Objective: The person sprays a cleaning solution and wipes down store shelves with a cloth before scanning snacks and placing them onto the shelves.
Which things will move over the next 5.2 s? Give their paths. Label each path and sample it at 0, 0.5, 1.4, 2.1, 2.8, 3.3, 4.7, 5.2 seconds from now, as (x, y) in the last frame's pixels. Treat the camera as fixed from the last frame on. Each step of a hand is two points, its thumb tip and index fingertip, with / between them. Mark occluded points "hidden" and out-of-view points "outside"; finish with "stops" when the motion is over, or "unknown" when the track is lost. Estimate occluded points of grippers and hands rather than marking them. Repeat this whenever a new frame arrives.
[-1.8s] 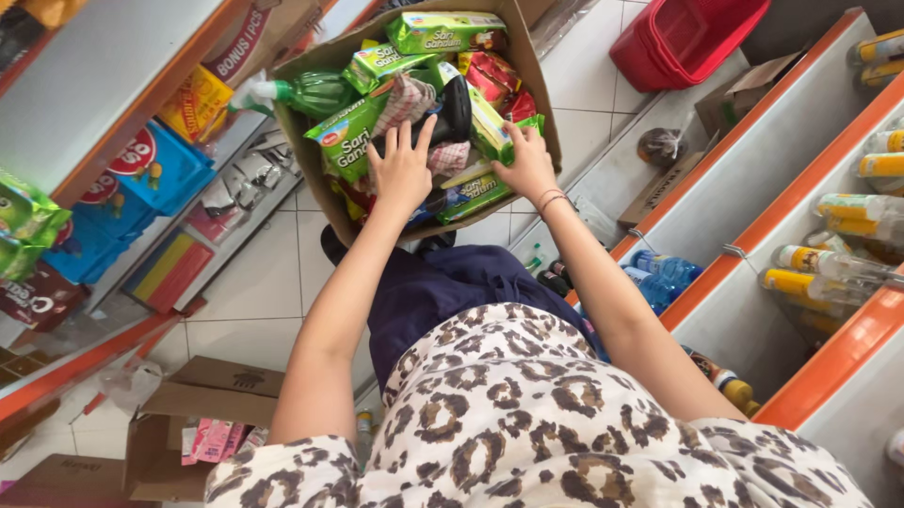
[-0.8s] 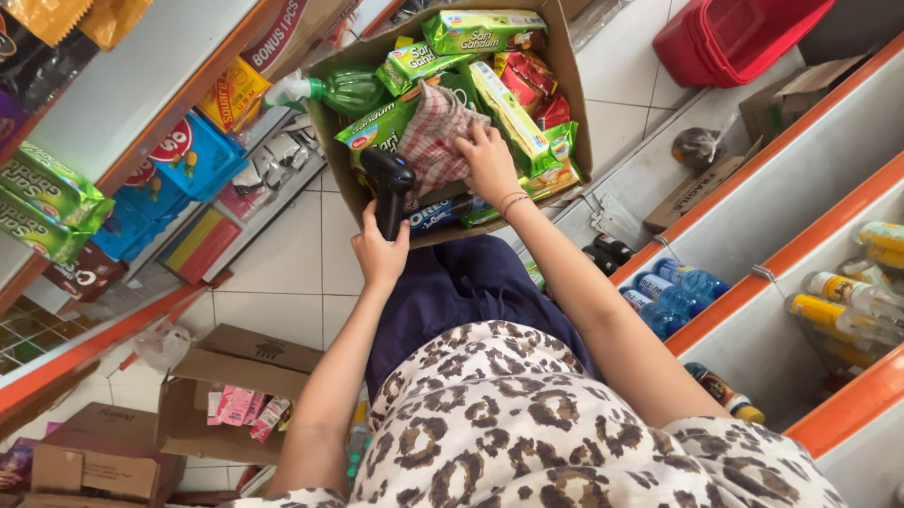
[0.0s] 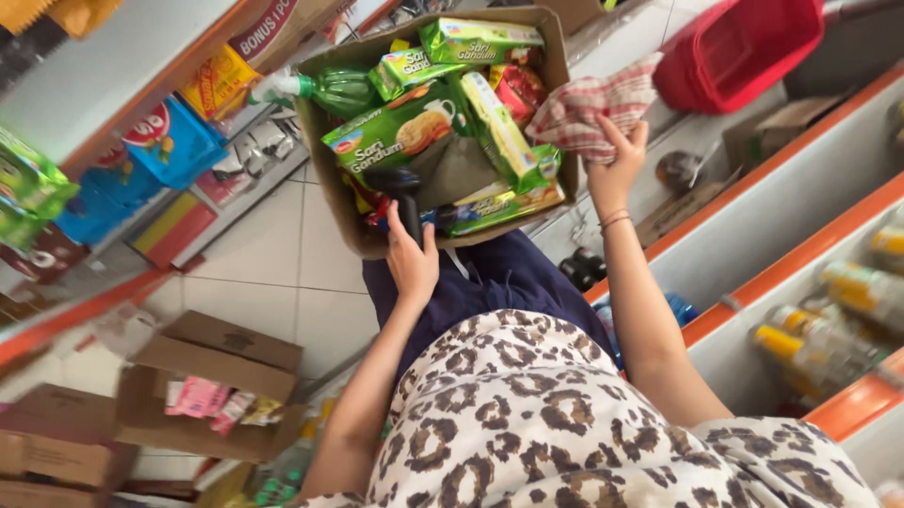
cardboard box of green snack packs: (435, 130) (435, 130) (456, 140) (463, 139) (451, 175) (370, 268) (284, 314) (353, 295)
black barcode scanner: (398, 195) (412, 213) (349, 251) stops
red checkered cloth: (593, 110) (565, 76) (552, 99) (552, 88) stops
left hand: (430, 223)/(392, 198) (436, 219)/(398, 200) (320, 187)/(302, 194) (359, 200)/(360, 215) (368, 280)/(371, 290) (303, 419)/(308, 420) (164, 431)/(166, 444) (209, 343)/(205, 349)
right hand: (596, 148)/(602, 112) (568, 135)/(565, 91) (577, 102)/(588, 106) (577, 101)/(582, 108) (556, 101)/(566, 108) (447, 188)/(462, 188) (405, 285)/(420, 291) (482, 317)/(488, 331)

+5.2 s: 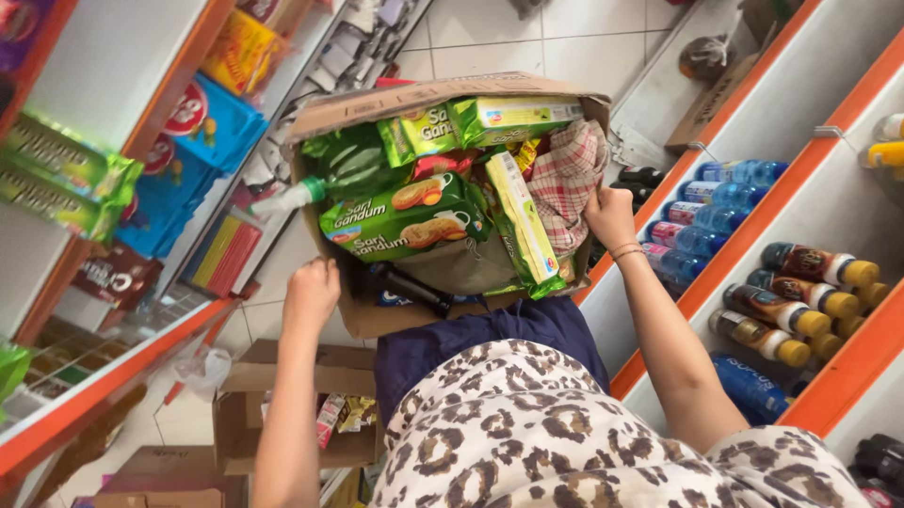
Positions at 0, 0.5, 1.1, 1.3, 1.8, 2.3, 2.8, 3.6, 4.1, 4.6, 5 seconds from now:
cardboard box of green snack packs: (445, 205) (511, 152) (542, 106) (528, 107) (504, 135) (500, 135) (500, 99) (502, 78) (523, 57) (528, 60) (527, 75)
red Bintang crate: (458, 146) (458, 146) (458, 146) (458, 146) (458, 146) (458, 146) (458, 146) (458, 146) (429, 162) (457, 194) (453, 187)
left hand: (332, 261)/(327, 271) (392, 136)/(381, 149) (447, 65)/(437, 71) (432, 84)/(422, 91) (409, 129)/(399, 139) (409, 134)/(400, 145) (396, 101)/(391, 108) (363, 153)/(349, 153) (381, 184)/(371, 183) (408, 210)/(398, 211) (405, 211)/(395, 212)
right hand: (590, 187)/(595, 203) (636, 179)/(636, 192) (645, 160)/(642, 167) (632, 156)/(629, 169) (608, 140)/(611, 157) (603, 122)/(603, 140) (598, 94)/(601, 110) (594, 51)/(598, 57) (582, 50)/(588, 45) (565, 64)/(602, 25) (566, 84)/(592, 51)

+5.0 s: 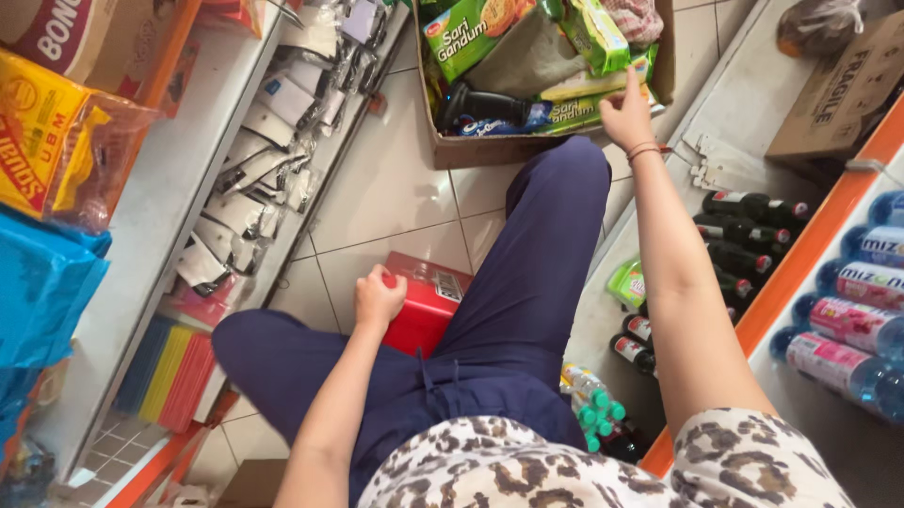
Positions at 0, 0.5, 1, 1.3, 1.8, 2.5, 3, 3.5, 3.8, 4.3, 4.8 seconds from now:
cardboard box of green snack packs: (544, 73) (539, 87) (539, 87) (552, 90) (561, 111) (560, 98) (570, 86) (579, 99) (568, 115) stops
red Bintang crate: (421, 303) (406, 300) (494, 281) stops
left hand: (398, 270)/(387, 269) (394, 266)/(379, 267) (434, 168)/(415, 180) (449, 154)/(436, 160) (441, 156)/(421, 166) (359, 202)/(357, 201) (466, 156)/(468, 187) (446, 160)/(433, 166) (430, 170)/(419, 179) (457, 131)/(451, 142) (453, 129)/(450, 130)
right hand: (595, 90)/(631, 40) (629, 136)/(630, 124) (616, 171)/(605, 190) (622, 171)/(614, 183) (598, 213)/(588, 227) (596, 176)/(594, 184) (600, 166)/(597, 170) (588, 184)/(581, 199) (572, 206)/(565, 224) (565, 175)/(572, 181) (438, 45)/outside

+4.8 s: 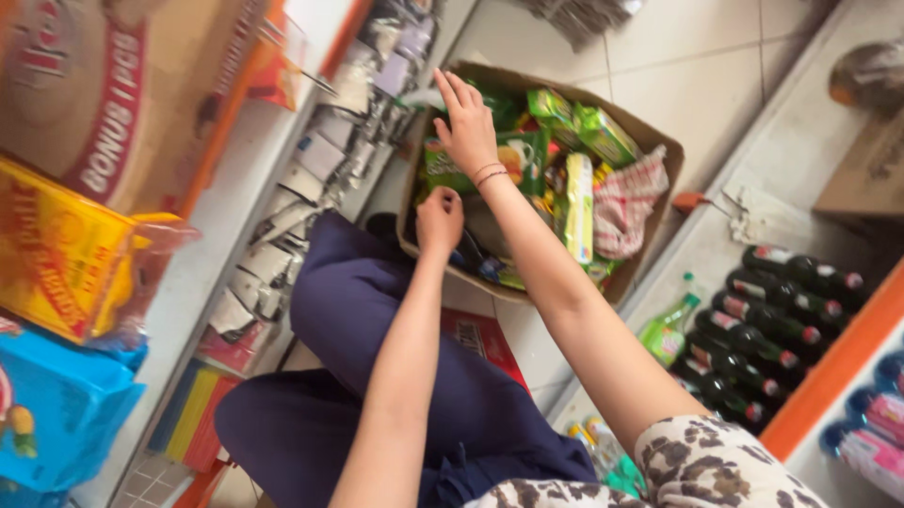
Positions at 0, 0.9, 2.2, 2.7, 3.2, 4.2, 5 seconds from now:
green spray bottle: (487, 110) (398, 298) outside outside outside outside outside
left hand: (456, 198)/(454, 198) (382, 257)/(339, 222) outside outside outside outside outside
right hand: (438, 123)/(439, 77) (411, 325)/(416, 298) outside outside outside/(140, 502) (75, 457)/(45, 431) outside

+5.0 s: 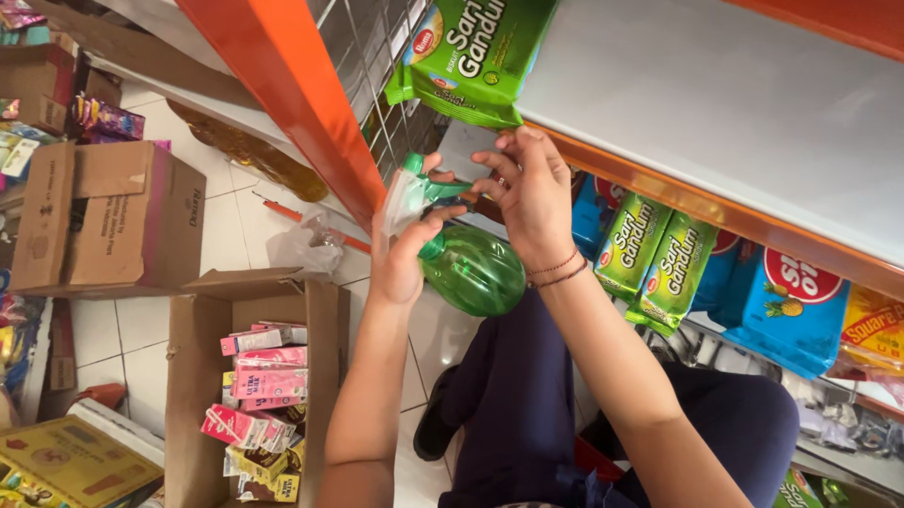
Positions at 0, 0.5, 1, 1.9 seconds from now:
green spray bottle: (463, 261) (463, 261) (444, 333) (456, 319)
wide green Sari Gandum pack: (473, 54) (477, 74) (471, 137) (513, 176)
left hand: (430, 225)/(434, 157) (423, 218)/(397, 137) (410, 313)/(426, 241) (432, 271)/(442, 243)
right hand: (524, 128)/(509, 135) (523, 158)/(510, 164) (511, 240)/(518, 184) (531, 216)/(528, 201)

